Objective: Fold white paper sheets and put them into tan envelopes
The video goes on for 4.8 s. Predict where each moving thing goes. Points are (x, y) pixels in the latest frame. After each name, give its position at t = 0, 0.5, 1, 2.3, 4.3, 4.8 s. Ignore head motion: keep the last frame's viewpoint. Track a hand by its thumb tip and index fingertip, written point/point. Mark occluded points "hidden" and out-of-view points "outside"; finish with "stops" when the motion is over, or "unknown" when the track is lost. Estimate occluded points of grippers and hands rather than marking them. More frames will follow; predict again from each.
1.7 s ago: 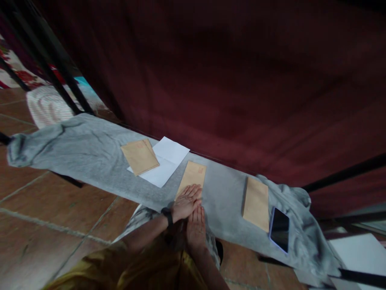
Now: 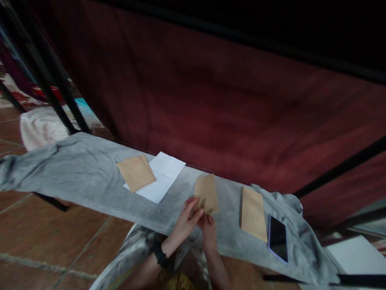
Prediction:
tan envelope: (206, 194) (197, 201) stops
left hand: (198, 211)/(198, 201) (185, 217)/(188, 208) (205, 206)/(207, 196) (197, 245)/(204, 227) (183, 237)/(188, 220) (182, 235)/(188, 221)
right hand: (204, 213)/(194, 212) (199, 222)/(192, 226) (198, 233)/(196, 220) (205, 225)/(201, 217) unknown

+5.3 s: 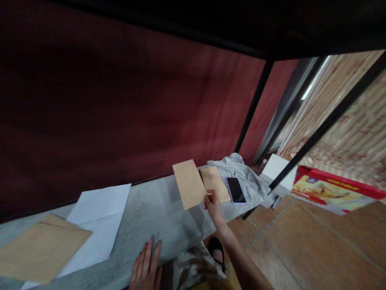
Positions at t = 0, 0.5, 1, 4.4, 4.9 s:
tan envelope: (189, 184) (172, 209) (163, 220) hidden (156, 218)
left hand: (157, 265)/(159, 247) (170, 248)/(166, 228) (179, 221)/(176, 209) unknown
right hand: (206, 196)/(207, 193) (191, 216)/(193, 213) (185, 227)/(183, 226) unknown

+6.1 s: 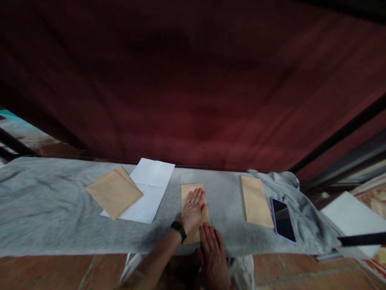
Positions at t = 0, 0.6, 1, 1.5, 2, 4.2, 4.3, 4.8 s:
tan envelope: (195, 211) (196, 210) (196, 210) (196, 211) (194, 210) (204, 204) stops
left hand: (204, 207)/(205, 194) (200, 224)/(205, 210) (192, 251)/(203, 239) (186, 251)/(198, 237) (190, 247)/(196, 236) (202, 241)/(209, 224) (200, 242)/(208, 224) (206, 218)/(208, 205)
right hand: (200, 248)/(201, 230) (202, 250)/(203, 231) (208, 253)/(208, 234) (196, 253)/(196, 233) (195, 209)/(198, 196) unknown

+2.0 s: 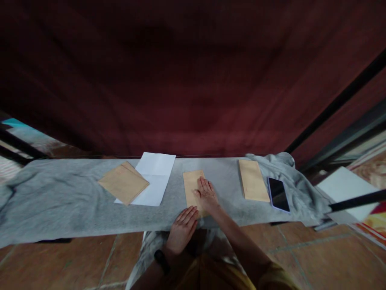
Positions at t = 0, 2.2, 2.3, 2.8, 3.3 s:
tan envelope: (196, 193) (204, 186) (204, 188) stops
left hand: (194, 221)/(199, 213) (205, 216)/(209, 203) (203, 218)/(209, 203) (207, 198)/(208, 187) (211, 182)/(210, 173)

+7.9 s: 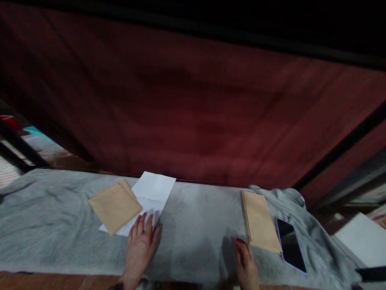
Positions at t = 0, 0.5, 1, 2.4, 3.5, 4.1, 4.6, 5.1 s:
creased white paper sheet: (145, 202) (146, 202) (147, 204) (198, 225) (199, 223) (197, 223) stops
left hand: (155, 228)/(153, 217) (147, 232)/(153, 230) (149, 227)/(146, 230) (195, 252)/(192, 233) (185, 237)/(180, 221) (199, 206)/(201, 196) (194, 199)/(195, 189) (196, 200)/(195, 190)
right hand: (237, 250)/(234, 245) (227, 255)/(227, 243) (228, 256)/(227, 244) (219, 234)/(220, 224) (196, 207)/(197, 198) (204, 199)/(204, 191) (202, 199)/(203, 191) (200, 198)/(200, 190)

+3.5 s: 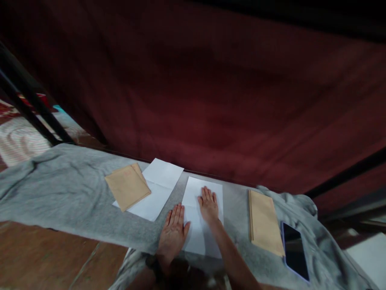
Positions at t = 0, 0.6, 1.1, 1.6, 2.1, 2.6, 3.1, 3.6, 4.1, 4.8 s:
creased white paper sheet: (202, 213) (200, 213) (198, 212) (198, 213) (199, 213) (201, 213) (203, 211) (203, 211) (203, 213) (199, 226)
left hand: (187, 223)/(184, 208) (203, 197)/(206, 188) (199, 190)/(201, 180) (200, 191)/(200, 181) (200, 196)/(199, 184) (187, 216)/(189, 202) (193, 237)/(195, 219) (189, 241)/(189, 222) (174, 248)/(186, 238) (179, 247)/(183, 248)
right hand: (200, 197)/(202, 189) (209, 191)/(209, 184) (207, 191)/(208, 183) (205, 189)/(206, 182) (206, 223)/(208, 210) (212, 232)/(218, 218) (205, 237)/(209, 222) (208, 246)/(216, 229) (212, 252)/(220, 235) (229, 257)/(225, 241)

